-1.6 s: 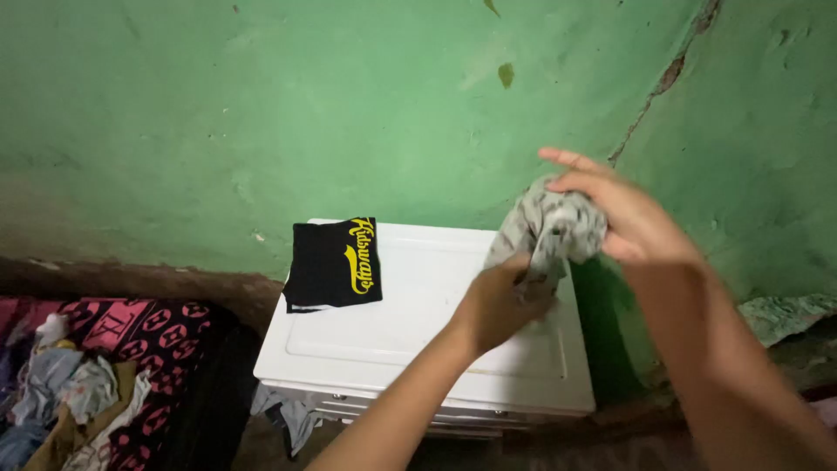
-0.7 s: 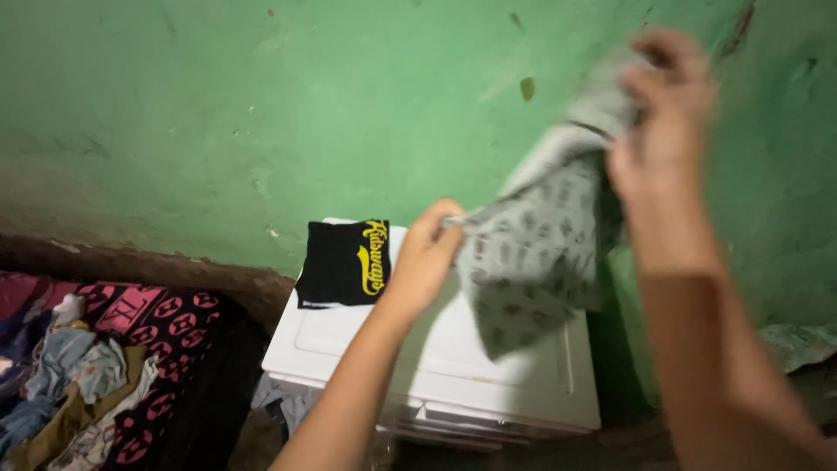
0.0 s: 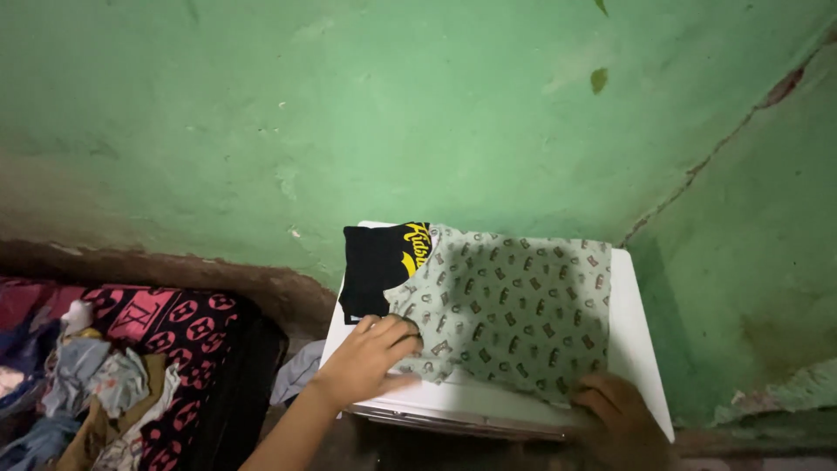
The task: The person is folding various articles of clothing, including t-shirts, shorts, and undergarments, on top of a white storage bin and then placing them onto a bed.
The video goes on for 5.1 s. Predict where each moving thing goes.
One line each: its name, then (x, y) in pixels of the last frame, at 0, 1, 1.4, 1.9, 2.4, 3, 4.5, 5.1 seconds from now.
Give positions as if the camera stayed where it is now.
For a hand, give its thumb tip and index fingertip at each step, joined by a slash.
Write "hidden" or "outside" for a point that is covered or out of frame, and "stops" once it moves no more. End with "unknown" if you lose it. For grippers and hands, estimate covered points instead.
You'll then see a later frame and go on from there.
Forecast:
pale green patterned t-shirt: (507, 311) (526, 309) (510, 243) (502, 286) (501, 329) (510, 313) (499, 326) (493, 331)
left hand: (413, 378)/(414, 351) (381, 185)/(396, 190) (400, 128)/(382, 150) (380, 305)/(380, 304) (379, 404)/(374, 404) (403, 335)/(406, 315) (397, 273)/(400, 266) (439, 294)/(443, 254)
right hand: (582, 430)/(578, 397) (776, 239)/(761, 204) (716, 186)/(713, 186) (654, 360)/(648, 357) (632, 436)/(626, 426) (616, 375)/(617, 350) (608, 306)/(603, 297) (578, 344)/(604, 299)

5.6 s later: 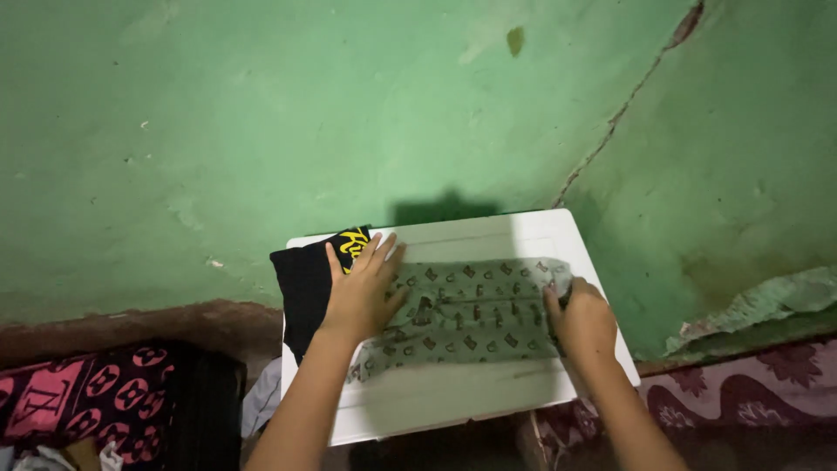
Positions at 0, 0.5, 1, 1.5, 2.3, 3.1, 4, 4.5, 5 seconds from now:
pale green patterned t-shirt: (464, 314) (518, 306) (493, 315) (498, 307) (504, 315) (501, 309) (503, 300) (348, 319) (307, 318)
left hand: (404, 291)/(400, 245) (482, 348)/(482, 298) (521, 246)/(509, 267) (522, 269)/(509, 270) (442, 236)/(448, 232) (480, 272)/(475, 255) (498, 311)/(481, 252) (340, 298)/(390, 293) (281, 328)/(268, 302)
right hand: (546, 292)/(573, 293) (610, 272)/(627, 269) (533, 288)/(548, 266) (521, 331)/(535, 289) (568, 292)/(571, 275) (503, 319)/(515, 279) (508, 292)/(526, 280) (394, 307)/(392, 283) (372, 279)/(366, 250)

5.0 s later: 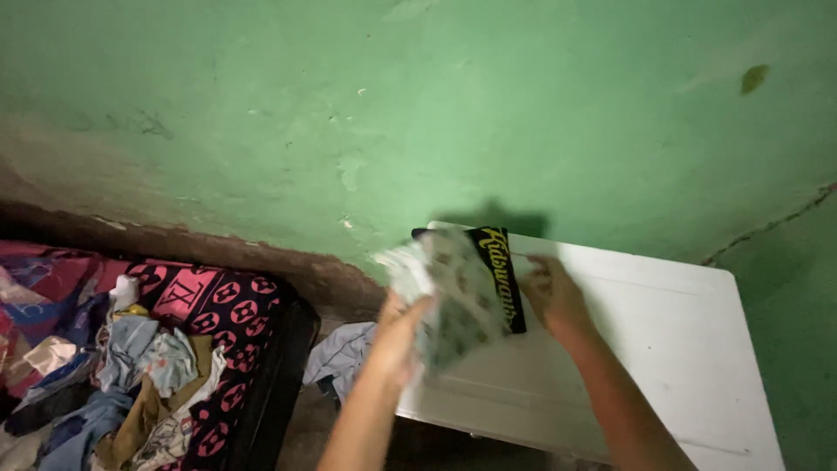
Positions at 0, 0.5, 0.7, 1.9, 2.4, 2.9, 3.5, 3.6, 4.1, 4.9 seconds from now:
pale green patterned t-shirt: (451, 298) (347, 265) (355, 265) (482, 288) (485, 289) (494, 299) (656, 285) (679, 337) (810, 303) (647, 331)
black t-shirt with yellow lettering: (494, 272) (470, 262) (459, 199) (479, 332) (516, 279) stops
left hand: (430, 300)/(417, 272) (335, 266)/(329, 247) (341, 264)/(336, 243) (469, 277)/(460, 236) (453, 280)/(440, 249) (455, 295)/(441, 288) (721, 235)/(731, 226) (806, 246)/(794, 233) (793, 199)/(804, 159) (553, 416)/(577, 371)
right hand: (518, 283)/(519, 253) (491, 242)/(502, 230) (505, 247)/(508, 227) (520, 266)/(533, 249) (520, 271)/(531, 238) (537, 276)/(543, 260) (663, 291)/(661, 237) (687, 312)/(689, 238) outside (711, 441)/(707, 394)

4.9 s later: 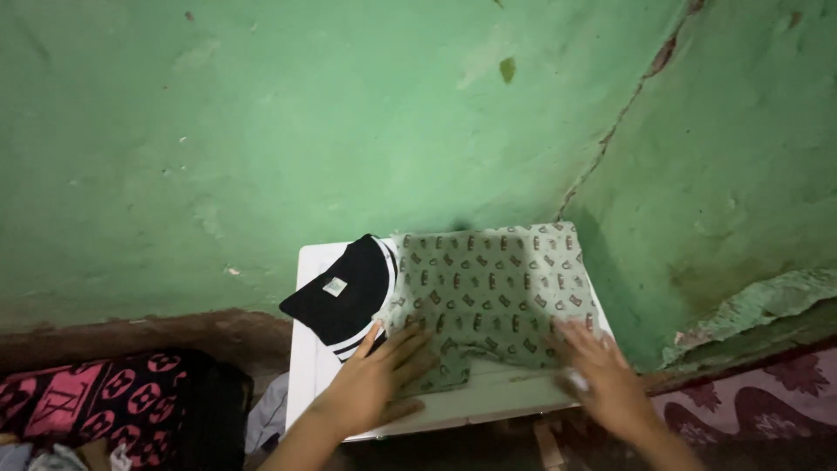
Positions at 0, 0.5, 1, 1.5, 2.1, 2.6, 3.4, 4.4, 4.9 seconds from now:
pale green patterned t-shirt: (490, 298) (493, 296) (496, 276) (500, 280) (488, 293) (488, 295) (485, 285) (474, 303) (483, 301)
left hand: (420, 405)/(433, 355) (421, 362)/(413, 353) (430, 307)/(432, 296) (462, 318)/(468, 276) (419, 233)/(405, 235) (375, 265)/(387, 244) (444, 273)/(438, 227) (474, 239)/(479, 259) (464, 255)/(466, 231)
right hand: (567, 376)/(554, 337) (602, 369)/(601, 360) (616, 341)/(616, 333) (551, 361)/(544, 301) (565, 239)/(567, 236) (600, 295)/(595, 274) (576, 275)/(596, 271) (479, 258)/(494, 255) (520, 290)/(545, 296)

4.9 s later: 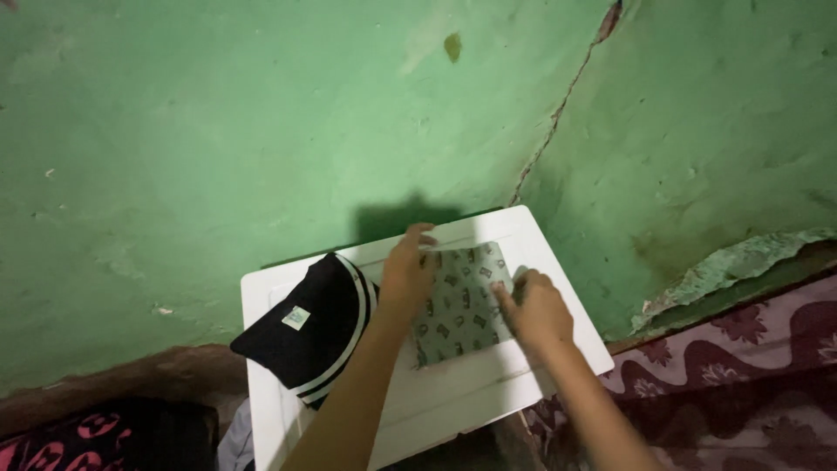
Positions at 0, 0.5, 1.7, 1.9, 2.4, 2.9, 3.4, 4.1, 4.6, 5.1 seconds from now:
pale green patterned t-shirt: (460, 304) (464, 302) (453, 269) (408, 284) (322, 330) (324, 344) (323, 314) outside outside outside
black t-shirt with yellow lettering: (311, 328) (311, 328) (311, 328) (311, 328) (311, 328) (311, 328) (347, 372) outside outside outside
left hand: (434, 260)/(431, 234) (416, 279)/(403, 247) (416, 256)/(451, 270) (312, 278)/(390, 250) (273, 323)/(293, 303) (288, 360)/(247, 348) (296, 333)/(266, 353) outside outside outside
right hand: (496, 286)/(520, 287) (497, 285)/(515, 288) (470, 265)/(470, 236) (448, 329)/(411, 298) (360, 289)/(358, 287) (370, 307)/(356, 270) (336, 286)/(349, 257) (115, 456)/(113, 456) outside outside

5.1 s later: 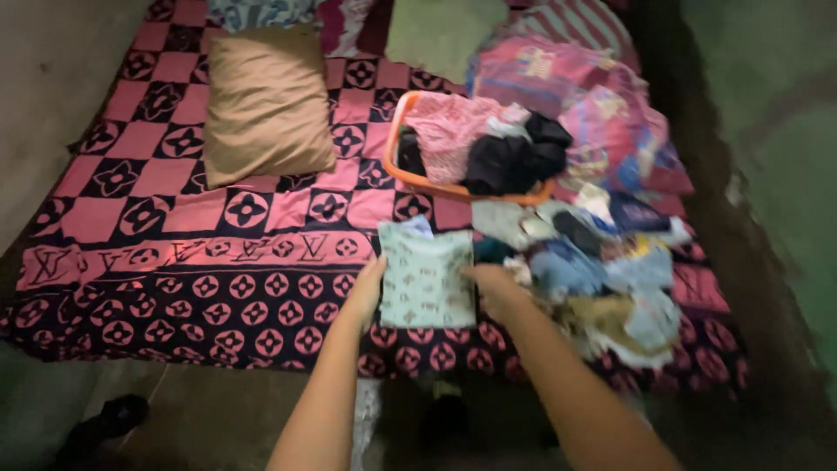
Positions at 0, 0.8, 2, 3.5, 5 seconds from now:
pale green patterned t-shirt: (426, 277) (408, 245) (417, 217) stops
black t-shirt with yellow lettering: (458, 309) (376, 238) (436, 244) stops
cream shorts: (534, 226) (534, 226) (534, 226) (535, 254) (483, 245)
light gray-blue garment: (638, 271) (638, 271) (638, 271) (638, 271) (622, 291)
medium blue garment: (569, 271) (569, 271) (569, 271) hidden (547, 274)
left hand: (385, 260)/(394, 250) (389, 254)/(379, 242) (424, 268)/(410, 236) (519, 218)/(544, 229) (521, 308)/(527, 290)
right hand: (461, 268)/(454, 274) (433, 264)/(440, 251) (456, 264)/(452, 255) (558, 258)/(557, 253) (617, 294)/(639, 279)

